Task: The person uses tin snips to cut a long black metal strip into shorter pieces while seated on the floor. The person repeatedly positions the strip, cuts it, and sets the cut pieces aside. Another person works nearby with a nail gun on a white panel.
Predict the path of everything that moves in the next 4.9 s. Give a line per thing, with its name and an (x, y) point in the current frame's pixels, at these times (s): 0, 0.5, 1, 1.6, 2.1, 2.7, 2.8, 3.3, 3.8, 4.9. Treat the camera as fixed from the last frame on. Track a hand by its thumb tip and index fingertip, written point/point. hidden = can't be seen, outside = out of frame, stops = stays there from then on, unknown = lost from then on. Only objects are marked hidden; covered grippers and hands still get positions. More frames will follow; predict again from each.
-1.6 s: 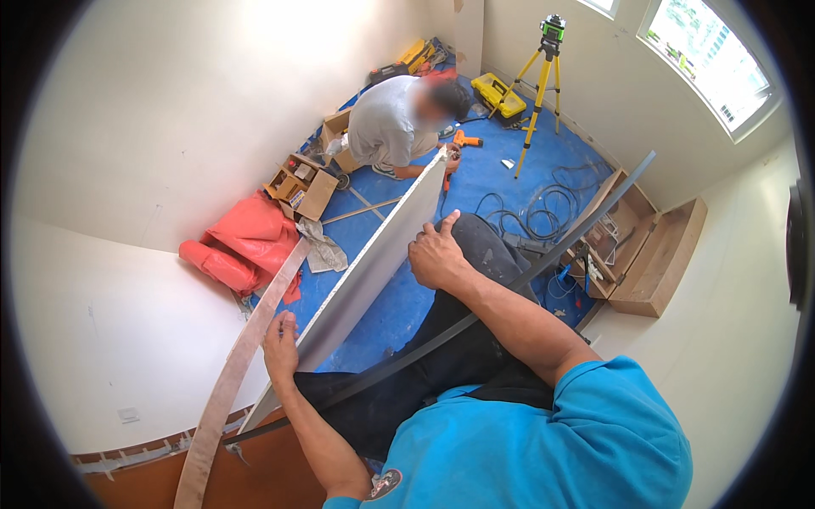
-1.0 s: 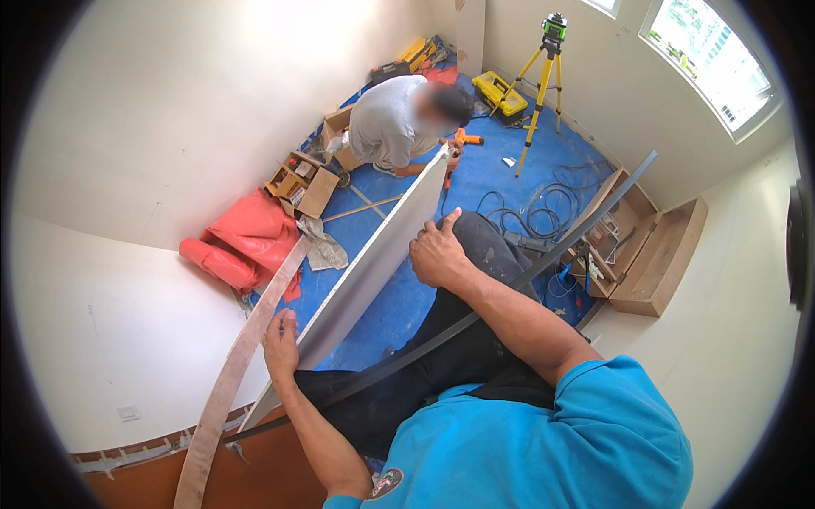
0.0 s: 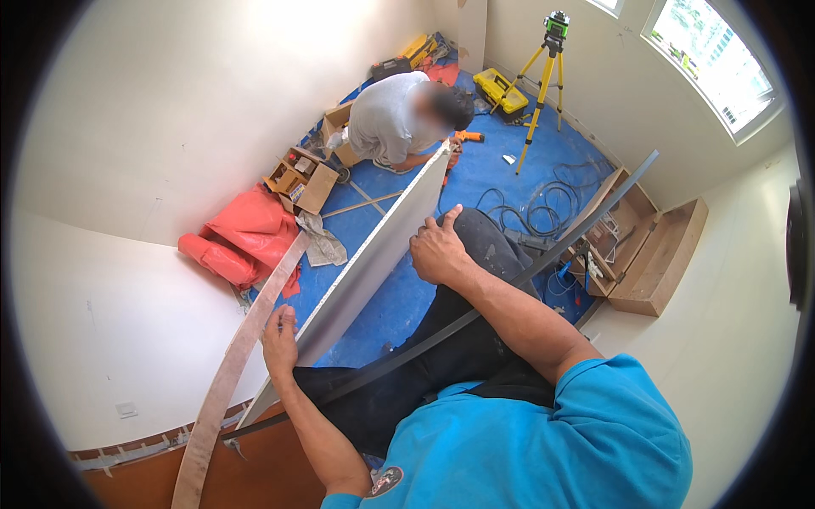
long black metal strip: (462, 321) (462, 321) (462, 321) (462, 321) (462, 321) (462, 321) (462, 321) (438, 328) (392, 220) (460, 123)
left hand: (289, 308)/(285, 308) (288, 308)/(285, 308) (289, 308)/(285, 309) (288, 308)/(285, 309) (286, 307)/(285, 308) (288, 311)/(287, 309) (291, 309)/(288, 305) (210, 373)/(201, 355) (212, 411)/(198, 384) (311, 268)/(301, 258)
right hand: (422, 256)/(426, 248) (423, 258)/(426, 249) (423, 257)/(426, 248) (423, 256)/(426, 249) (421, 256)/(425, 247) (413, 311)/(411, 282) (436, 361)/(423, 327) (437, 340)/(424, 324) (478, 233)/(475, 212) (551, 141)/(558, 131)

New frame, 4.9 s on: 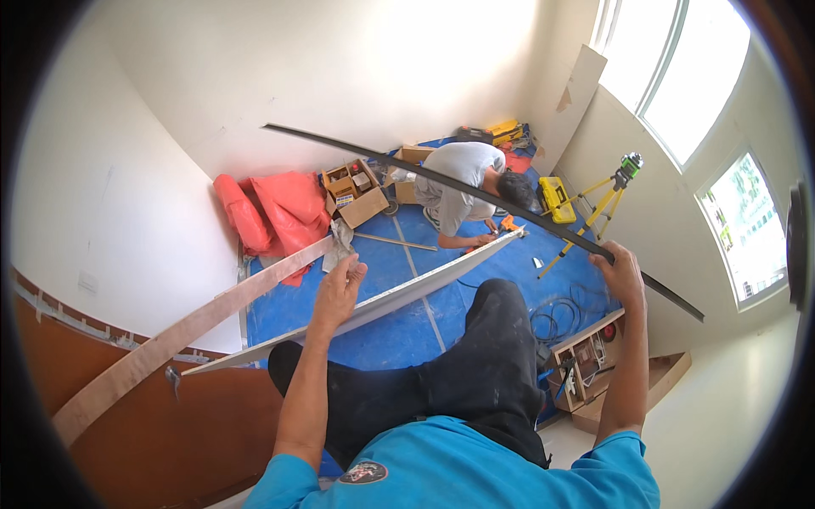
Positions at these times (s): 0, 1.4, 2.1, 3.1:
long black metal strip: (528, 215) (554, 284) (573, 330) (539, 268)
right hand: (594, 259)/(601, 253) (558, 287)/(556, 286) (573, 332)/(572, 329) (522, 269)/(523, 270)

